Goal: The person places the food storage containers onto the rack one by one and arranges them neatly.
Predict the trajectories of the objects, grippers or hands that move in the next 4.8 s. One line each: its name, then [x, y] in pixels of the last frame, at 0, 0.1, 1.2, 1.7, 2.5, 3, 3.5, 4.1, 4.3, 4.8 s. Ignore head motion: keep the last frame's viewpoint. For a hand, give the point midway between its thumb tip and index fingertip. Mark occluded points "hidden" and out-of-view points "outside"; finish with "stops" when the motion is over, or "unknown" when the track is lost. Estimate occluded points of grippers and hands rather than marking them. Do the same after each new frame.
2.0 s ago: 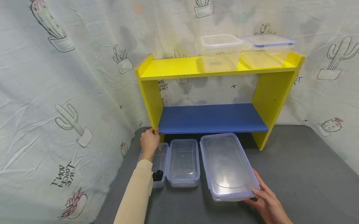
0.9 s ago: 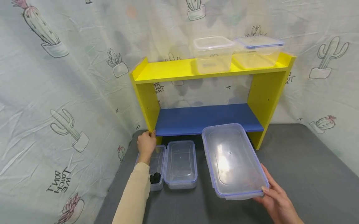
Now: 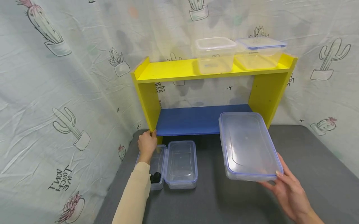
large clear container with blue-rimmed lid: [249, 146] [251, 145] [249, 134] [246, 128] [245, 120] [245, 119] [244, 119] [245, 115] [245, 115] [244, 112]
right hand: [276, 163] [277, 161] [276, 144] [271, 136] [269, 126] [266, 131] [246, 141] [247, 138] [247, 137] [246, 134]

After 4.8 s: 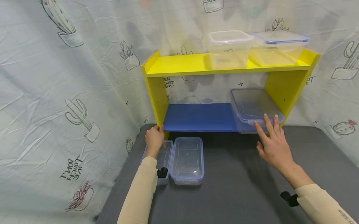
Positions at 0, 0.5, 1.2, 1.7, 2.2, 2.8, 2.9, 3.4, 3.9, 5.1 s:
medium clear container with blue-rimmed lid: [188, 161] [188, 161] [188, 161] [188, 161] [188, 160] [189, 160] [189, 160] [193, 162] [196, 161] [207, 149]
right hand: [257, 133] [255, 138] [222, 158] [204, 168] [196, 172] [201, 166] [202, 166] [207, 169] [212, 169] [227, 162]

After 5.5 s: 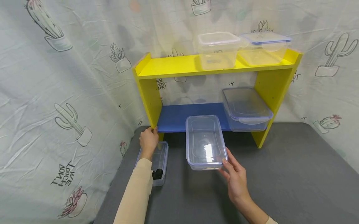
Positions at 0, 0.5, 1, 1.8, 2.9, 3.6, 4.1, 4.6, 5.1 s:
medium clear container with blue-rimmed lid: [205, 142] [208, 136] [209, 129] [208, 123] [208, 118] [208, 115] [208, 112] stops
right hand: [224, 155] [226, 145] [226, 137] [224, 128] [225, 127] [205, 139] [204, 135] [207, 132] [208, 129]

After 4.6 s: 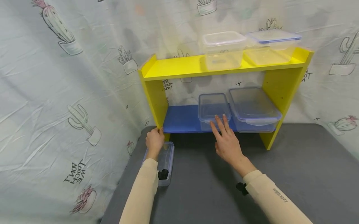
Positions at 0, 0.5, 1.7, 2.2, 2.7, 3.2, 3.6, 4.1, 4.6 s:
left hand: [159, 131] [158, 131] [159, 131] [159, 132] [159, 132] [159, 132] [157, 135] [149, 150] [142, 161]
right hand: [213, 133] [214, 129] [284, 123] [279, 124] stops

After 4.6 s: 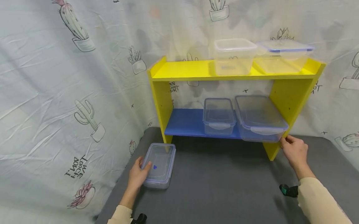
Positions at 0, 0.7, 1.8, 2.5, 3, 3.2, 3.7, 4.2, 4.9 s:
small clear container with blue dot on lid: [159, 165] [163, 164] [165, 164] [169, 164] [169, 157] [170, 154] [174, 146] [175, 140] [177, 133]
left hand: [143, 161] [149, 162] [148, 170] [149, 169] [148, 165] [149, 163] [153, 155] [155, 148] [158, 139]

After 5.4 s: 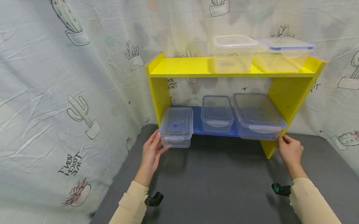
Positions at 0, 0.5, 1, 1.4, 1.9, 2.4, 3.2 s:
small clear container with blue dot on lid: [177, 126] [179, 121] [179, 120] [180, 118] [182, 115] [183, 113] [183, 112]
left hand: [158, 132] [163, 127] [166, 133] [179, 133] [180, 131] [180, 128] [181, 126]

